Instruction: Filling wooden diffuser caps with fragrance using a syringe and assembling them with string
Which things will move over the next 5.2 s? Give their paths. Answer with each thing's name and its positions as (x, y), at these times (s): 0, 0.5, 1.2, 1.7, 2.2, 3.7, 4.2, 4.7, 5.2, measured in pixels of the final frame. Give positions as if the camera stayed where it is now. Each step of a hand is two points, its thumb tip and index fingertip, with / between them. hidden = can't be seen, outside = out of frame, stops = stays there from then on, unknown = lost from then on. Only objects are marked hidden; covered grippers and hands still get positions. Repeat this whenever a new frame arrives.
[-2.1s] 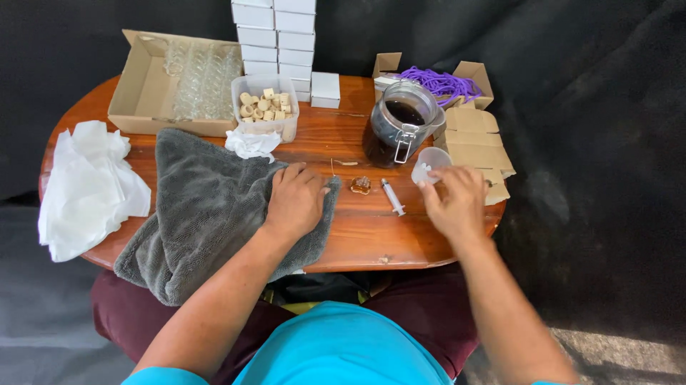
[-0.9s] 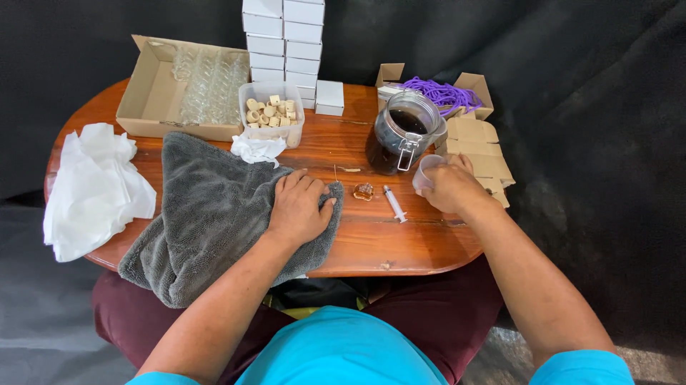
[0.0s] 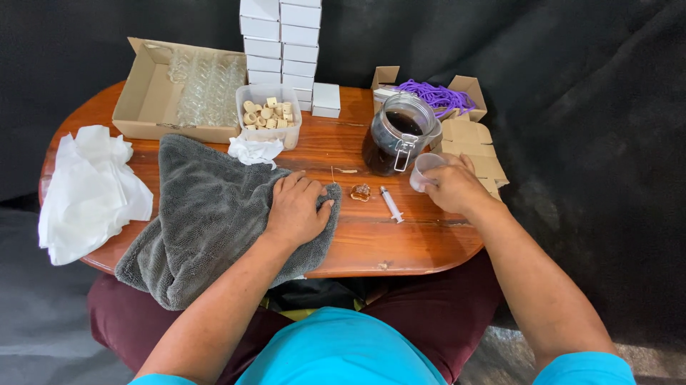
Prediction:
tiny white plastic stopper: hidden hidden hidden hidden hidden hidden hidden (384, 194) (370, 190)
left hand: (328, 205)/(322, 196) (328, 205)/(322, 196) (328, 206)/(322, 196) (328, 205)/(322, 196) (328, 206)/(322, 196) (326, 205)/(321, 195) (333, 206)/(326, 191) (364, 204)/(360, 175) (364, 200)/(363, 186)
right hand: (425, 189)/(422, 180) (420, 188)/(424, 180) (419, 187)/(420, 179) (423, 186)/(420, 179) (425, 187)/(420, 175) (431, 184)/(427, 177) (439, 161)/(434, 163) (390, 196)/(384, 187) (374, 191)/(371, 184)

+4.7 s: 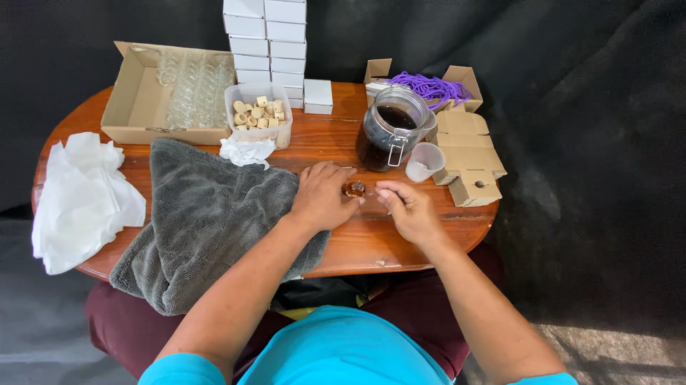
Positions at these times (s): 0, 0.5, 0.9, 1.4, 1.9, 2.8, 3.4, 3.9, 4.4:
tiny white plastic stopper: (377, 190) (363, 187) stops
left hand: (358, 201)/(353, 172) (358, 197)/(357, 182) (357, 197)/(354, 189) (357, 198)/(354, 187) (356, 200)/(353, 189) (356, 200)/(353, 188) (358, 201)/(357, 186) stops
right hand: (384, 192)/(378, 183) (367, 188)/(364, 180) (358, 185)/(357, 180) (361, 183)/(358, 178) (360, 184)/(358, 181) (359, 184)/(359, 182) (412, 200)/(411, 196) (421, 194)/(417, 195) (419, 191)/(417, 194)

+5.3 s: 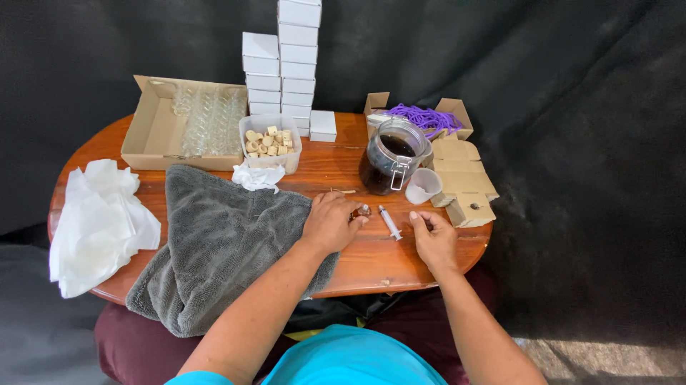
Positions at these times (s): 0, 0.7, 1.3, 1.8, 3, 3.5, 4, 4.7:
purple cord: hidden hidden hidden hidden hidden hidden (444, 128) (547, 132)
left hand: (362, 221)/(360, 206) (364, 219)/(362, 200) (311, 148)/(307, 142) (279, 148)/(277, 145) (342, 186)/(340, 175) (338, 194)/(336, 185) (338, 195)/(336, 185) (339, 190)/(338, 174)
right hand: (414, 215)/(412, 213) (411, 217)/(412, 215) (411, 217)/(411, 214) (411, 219)/(411, 216) (451, 169)/(454, 163) (464, 135)/(453, 125) (456, 135)/(450, 130) (624, 61)/(609, 59)

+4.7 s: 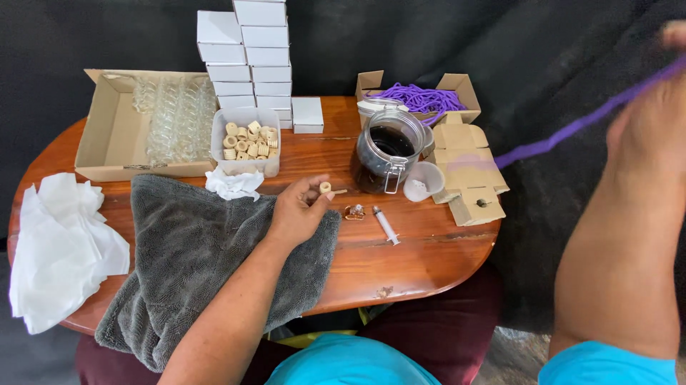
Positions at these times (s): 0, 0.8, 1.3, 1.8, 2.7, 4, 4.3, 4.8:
wooden diffuser cap: (325, 188) (350, 169) (363, 179) (368, 186) (368, 202) (351, 197) (351, 200) (346, 209)
purple cord: (573, 128) (389, 257) (390, 259) (391, 259) (387, 270) (374, 265) (374, 271) (369, 272)
left hand: (330, 195)/(328, 176) (353, 179)/(348, 145) (372, 196)/(364, 167) (375, 199)/(370, 175) (375, 215)/(370, 190) (359, 212)/(353, 185) (360, 215)/(354, 188) (350, 223)/(350, 197)
right hand: outside/(664, 35) (381, 191)/(380, 183) (385, 191)/(381, 188) (386, 197)/(381, 193) (377, 212)/(380, 207) (364, 205)/(363, 199) (363, 209)/(363, 202) (355, 218)/(350, 209)

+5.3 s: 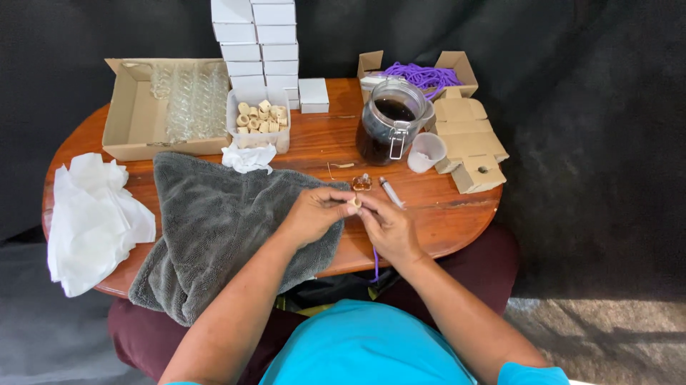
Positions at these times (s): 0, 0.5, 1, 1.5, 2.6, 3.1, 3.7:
wooden diffuser cap: (355, 202) (354, 204) (353, 205) (354, 208) (351, 202) (354, 203) (367, 173)
purple cord: (375, 253) (375, 258) (376, 261) (375, 261) (375, 255) (376, 243) (382, 231)
left hand: (355, 210)/(356, 195) (355, 212)/(353, 199) (347, 206)/(349, 201) (350, 210)/(349, 204) (343, 201)/(351, 195) (346, 201)/(351, 197) (361, 181)/(358, 169)
right hand: (359, 208)/(354, 194) (361, 211)/(357, 200) (360, 211)/(357, 201) (359, 214)/(356, 201) (352, 208)/(354, 189) (352, 208)/(355, 193) (366, 182)/(373, 180)

